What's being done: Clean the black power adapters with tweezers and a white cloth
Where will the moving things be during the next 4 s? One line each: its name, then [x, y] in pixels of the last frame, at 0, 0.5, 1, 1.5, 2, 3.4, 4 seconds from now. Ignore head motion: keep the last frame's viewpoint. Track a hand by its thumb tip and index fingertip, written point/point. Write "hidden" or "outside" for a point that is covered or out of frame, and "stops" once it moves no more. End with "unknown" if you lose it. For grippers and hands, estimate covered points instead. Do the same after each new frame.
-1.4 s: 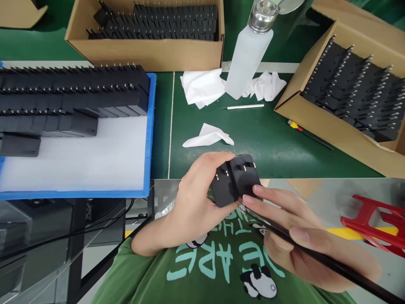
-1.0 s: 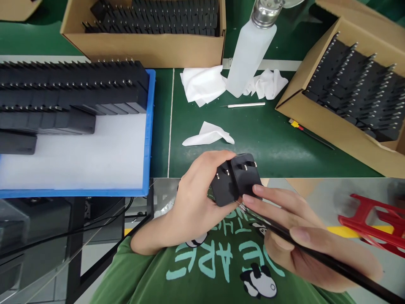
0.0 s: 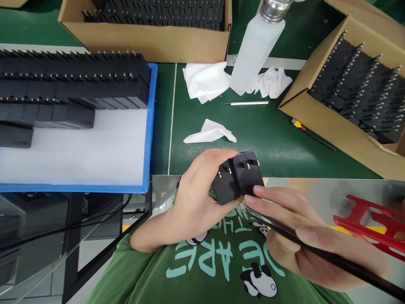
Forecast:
pair of black power adapters: [237, 177] [234, 173] [240, 178] [240, 178] [236, 176] [227, 161] [237, 145]
black tweezers: [326, 255] hidden hidden hidden hidden [341, 161] [309, 135]
left hand: [240, 183]/[241, 159] [236, 179]/[235, 149] [243, 183]/[240, 152] [241, 182]/[239, 151] [236, 180]/[238, 150] [237, 170]/[223, 138] [241, 155]/[231, 122]
right hand: [280, 227]/[249, 213] [281, 231]/[255, 210] [284, 228]/[258, 199] [281, 228]/[260, 201] [270, 225]/[263, 201] [297, 165]/[294, 156] [268, 193]/[258, 169]

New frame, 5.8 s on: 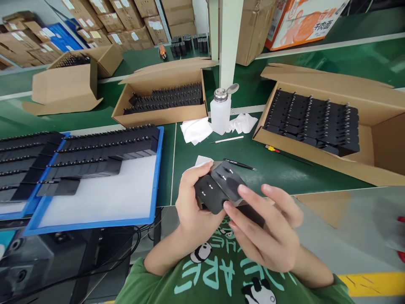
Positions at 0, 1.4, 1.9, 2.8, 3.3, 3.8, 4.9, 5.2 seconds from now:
pair of black power adapters: [220, 187] [219, 185] [231, 194] [234, 208] [237, 206] [239, 206] [248, 207] [249, 205]
left hand: [229, 194]/[209, 169] [229, 190]/[208, 170] [250, 222]/[229, 174] [218, 214]/[234, 176] [221, 217]/[236, 179] [224, 220]/[238, 180] [257, 242]/[254, 180] [255, 228]/[256, 186]

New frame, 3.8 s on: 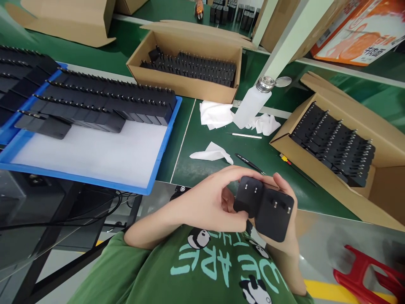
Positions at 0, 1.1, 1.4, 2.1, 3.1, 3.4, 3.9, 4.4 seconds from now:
pair of black power adapters: [264, 208] [253, 206] [252, 205] [250, 214] [239, 217] [237, 217] [235, 212] [240, 202]
left hand: [243, 217]/[273, 181] [274, 248]/[296, 187] [272, 233]/[294, 193] [277, 257]/[306, 209] [259, 250]/[285, 206] [255, 262]/[284, 210] [255, 250]/[274, 197] [251, 227]/[269, 182]
right hand: [249, 212]/[278, 176] [264, 209]/[285, 176] [267, 202]/[296, 177] [301, 267]/[317, 219] [274, 268]/[280, 224] [284, 251]/[289, 199] [327, 218]/[331, 175] [259, 233]/[293, 178]

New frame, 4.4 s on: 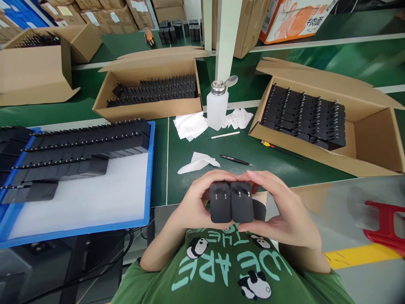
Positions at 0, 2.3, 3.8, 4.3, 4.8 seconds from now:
pair of black power adapters: [232, 202] hidden [377, 137] stops
row of five black power adapters: [88, 167] [66, 174] [41, 185] [217, 187] [220, 179]
left hand: [236, 226]/[237, 180] [55, 172]/[41, 161] [41, 193]/[47, 173] [197, 190]/[208, 175] [211, 190]/[212, 164]
right hand: [241, 231]/[247, 172] [108, 183]/[99, 163] [72, 185]/[70, 174] [225, 193]/[221, 177] [228, 185]/[223, 164]

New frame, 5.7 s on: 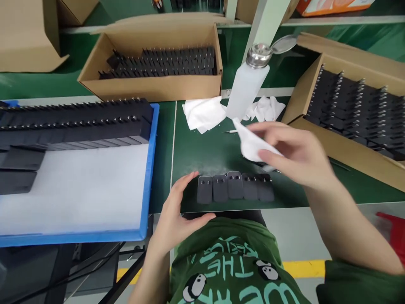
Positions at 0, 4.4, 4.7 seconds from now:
small white cloth: [253, 145] [220, 201] [228, 211]
left hand: [210, 211]/[194, 175] [218, 201]/[211, 163] [218, 202]/[211, 164]
right hand: [256, 155]/[268, 165] [223, 207]/[209, 197] [223, 211]/[210, 202]

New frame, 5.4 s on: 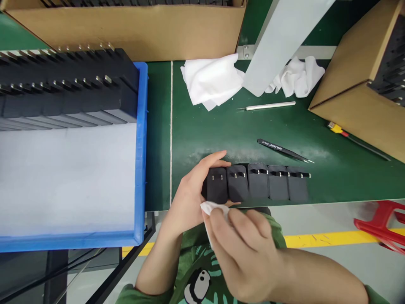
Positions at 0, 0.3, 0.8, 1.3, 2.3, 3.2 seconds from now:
small white cloth: [214, 211] [284, 198] [286, 200] [250, 194] [359, 219] [304, 196]
left hand: [226, 196]/[225, 155] [230, 195]/[226, 155] [230, 194]/[228, 160] [229, 194]/[229, 162] [238, 202]/[230, 160] [251, 198]/[250, 154]
right hand: [227, 236]/[211, 220] [293, 207]/[272, 190] [291, 212]/[270, 194] [273, 212]/[251, 194] [342, 213]/[334, 189] [308, 201]/[292, 181]

